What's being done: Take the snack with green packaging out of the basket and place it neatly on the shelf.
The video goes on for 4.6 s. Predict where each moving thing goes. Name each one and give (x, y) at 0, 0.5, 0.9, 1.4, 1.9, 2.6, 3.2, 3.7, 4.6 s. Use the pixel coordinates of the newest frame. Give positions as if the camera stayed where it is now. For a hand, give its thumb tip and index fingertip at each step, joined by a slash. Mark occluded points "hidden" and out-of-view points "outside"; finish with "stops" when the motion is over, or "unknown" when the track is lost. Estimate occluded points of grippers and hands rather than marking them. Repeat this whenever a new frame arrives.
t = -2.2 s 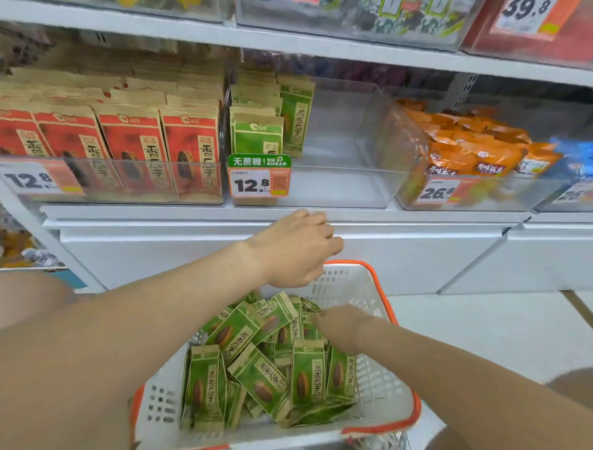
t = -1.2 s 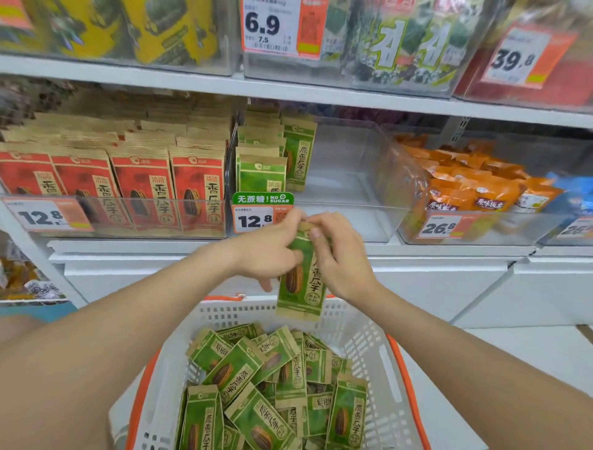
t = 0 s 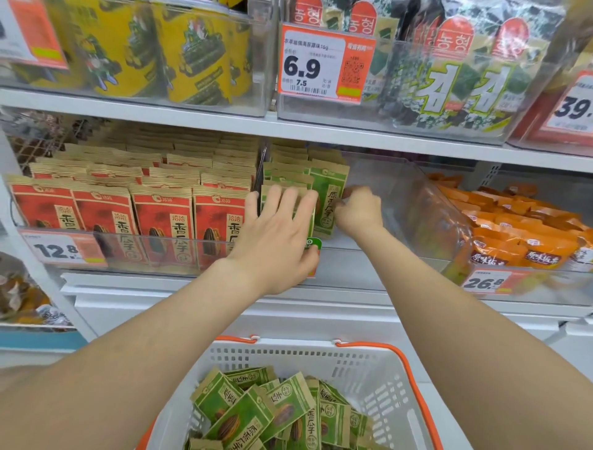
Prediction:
green sunflower seed packet: (241, 420) (241, 420) (241, 420) (241, 420) (239, 438) (314, 381) (381, 205) (330, 209) (326, 204)
left hand: (311, 246)/(304, 198) (312, 246)/(307, 196) (312, 242)/(317, 188) (338, 307)/(317, 301) (263, 419)/(278, 413) (328, 365)/(326, 363) (310, 236)/(311, 204) (315, 240)/(302, 196) (317, 239)/(303, 198)
right hand: (340, 202)/(340, 201) (333, 203)/(344, 197) (341, 199)/(354, 202) (364, 233)/(348, 245) (375, 403)/(378, 418) (326, 426)/(341, 402) (379, 219)/(392, 205) (333, 216)/(336, 220) (310, 230)/(324, 218)

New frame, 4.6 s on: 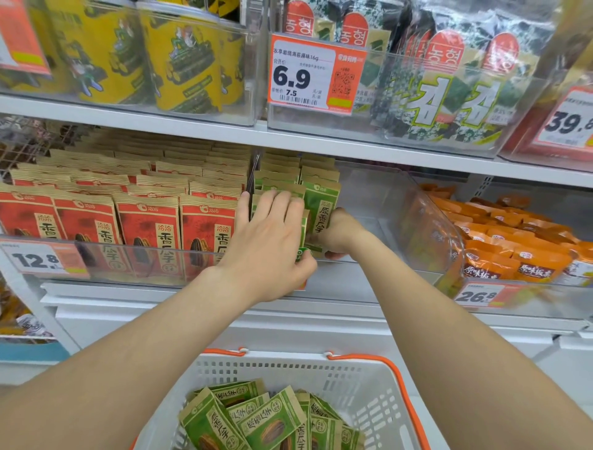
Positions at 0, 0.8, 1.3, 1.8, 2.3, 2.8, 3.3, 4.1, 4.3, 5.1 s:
green sunflower seed packet: outside outside outside outside outside (331, 432) (353, 268) (321, 218) stops
left hand: (307, 251)/(294, 208) (304, 251)/(295, 203) (311, 246)/(316, 233) (326, 380)/(317, 381) (311, 431)/(310, 431) (333, 321)/(318, 342) (308, 200)/(313, 226) (306, 238)/(288, 209) (306, 238)/(290, 209) (310, 245)/(314, 225)
right hand: (302, 240)/(317, 227) (319, 224)/(326, 229) (351, 227)/(347, 233) outside outside (345, 357)/(353, 366) (349, 236)/(344, 229) (309, 221)/(346, 211) (321, 211)/(344, 208) (336, 226)/(358, 216)

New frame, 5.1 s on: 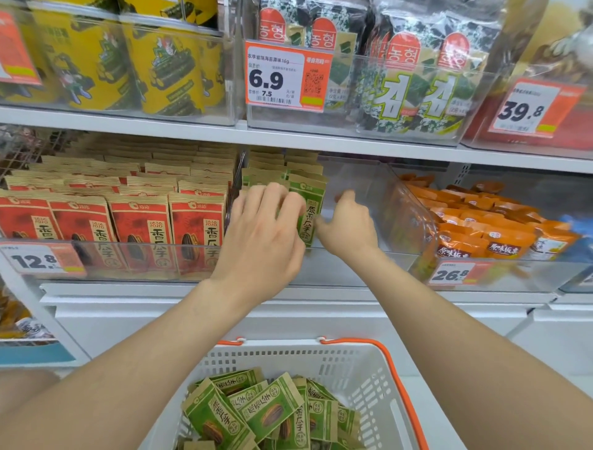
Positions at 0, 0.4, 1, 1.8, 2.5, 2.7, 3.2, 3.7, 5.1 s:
green sunflower seed packet: hidden hidden hidden (330, 288) (314, 215) (311, 216) (305, 215) (306, 217) (310, 209)
left hand: (291, 233)/(294, 215) (288, 389)/(272, 393) outside (322, 255)/(323, 242) (302, 225)/(288, 214) (303, 225)/(289, 212) (302, 214)/(288, 194) (293, 215)/(295, 190) (232, 438)/(236, 434)
right hand: (319, 216)/(339, 206) (310, 301)/(312, 304) (303, 343)/(301, 341) (331, 291)/(344, 277) (316, 226)/(325, 226) (310, 227)/(314, 228) (298, 232)/(305, 222) (308, 235)/(317, 234) (313, 364)/(314, 362)

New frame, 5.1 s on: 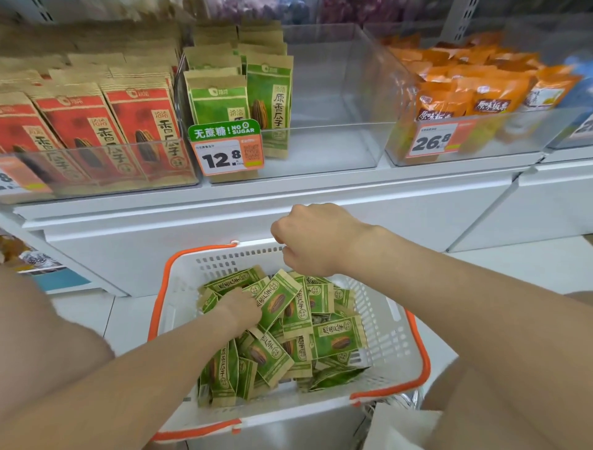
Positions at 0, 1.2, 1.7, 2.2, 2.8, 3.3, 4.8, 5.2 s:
green sunflower seed packet: (215, 304) (282, 102) (287, 96) (271, 97) (270, 100) stops
green sunflower seed packet: hidden hidden hidden hidden hidden hidden (229, 305) (240, 194)
left hand: (241, 318)/(244, 316) (239, 111)/(244, 135) (261, 113)/(238, 66) (254, 94)/(231, 78) (257, 92)/(234, 59) (219, 123)/(216, 118) (214, 317)/(233, 296) (243, 217)/(241, 202)
right hand: (292, 240)/(293, 239) (311, 105)/(313, 103) (299, 83)/(304, 73) (271, 123)/(273, 115) (277, 90)/(284, 114) (288, 91)/(292, 101) (251, 284)/(250, 289) (259, 179)/(265, 174)

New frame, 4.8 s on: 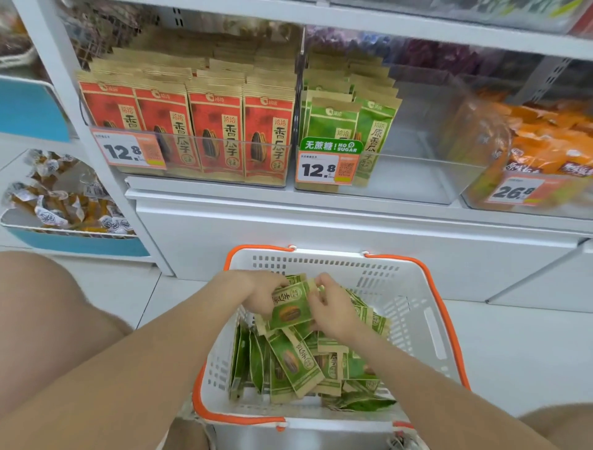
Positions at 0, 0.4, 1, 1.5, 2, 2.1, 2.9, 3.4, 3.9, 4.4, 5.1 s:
green sunflower seed packet: (290, 304) (340, 205) (367, 195) (441, 84) (371, 136) (371, 139) (373, 140) (373, 140) (373, 140) hidden hidden
green sunflower seed packet: (310, 311) (310, 311) (310, 311) (310, 311) (310, 311) (310, 311) (301, 316) (321, 254) (442, 98) (379, 139) (376, 148)
left hand: (270, 313)/(287, 297) (333, 225)/(329, 211) (344, 131)/(340, 178) (333, 142)/(343, 120) (320, 175)/(342, 125) (320, 175)/(342, 128) (279, 280)/(281, 287) (319, 233)/(301, 230) (341, 147)/(346, 135) (356, 139)/(352, 80) (377, 126)/(376, 99)
right hand: (310, 289)/(309, 294) (357, 194)/(360, 191) (386, 161)/(370, 188) (452, 83)/(451, 83) (373, 138)/(387, 141) (381, 140)/(391, 148) (322, 319)/(301, 286) (304, 272)/(330, 243) (453, 84)/(490, 78) (379, 140)/(405, 132) (396, 78)/(381, 101)

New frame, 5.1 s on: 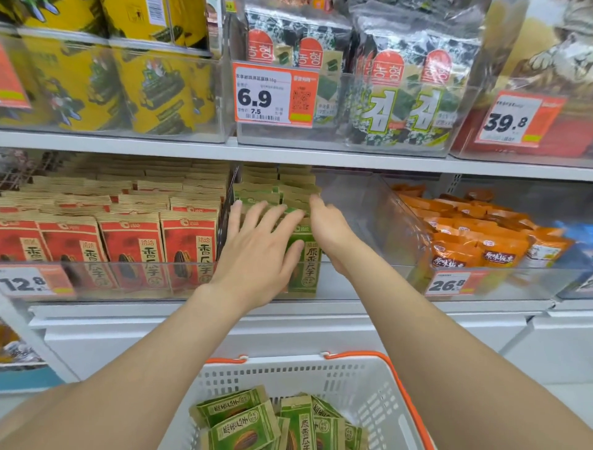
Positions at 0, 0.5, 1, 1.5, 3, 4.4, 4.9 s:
green sunflower seed packet: (244, 431) (244, 431) (244, 431) (244, 431) (298, 373) (365, 209) (336, 212)
left hand: (298, 239)/(297, 212) (291, 238)/(282, 199) (296, 268)/(305, 271) (290, 388)/(293, 380) (318, 331)/(296, 335) (327, 212)/(321, 206) (329, 233)/(297, 216)
right hand: (314, 192)/(308, 207) (311, 184)/(317, 210) (345, 270)/(340, 284) (332, 417)/(335, 431) (310, 389)/(315, 360) (391, 181)/(392, 205) (351, 202)/(356, 192)

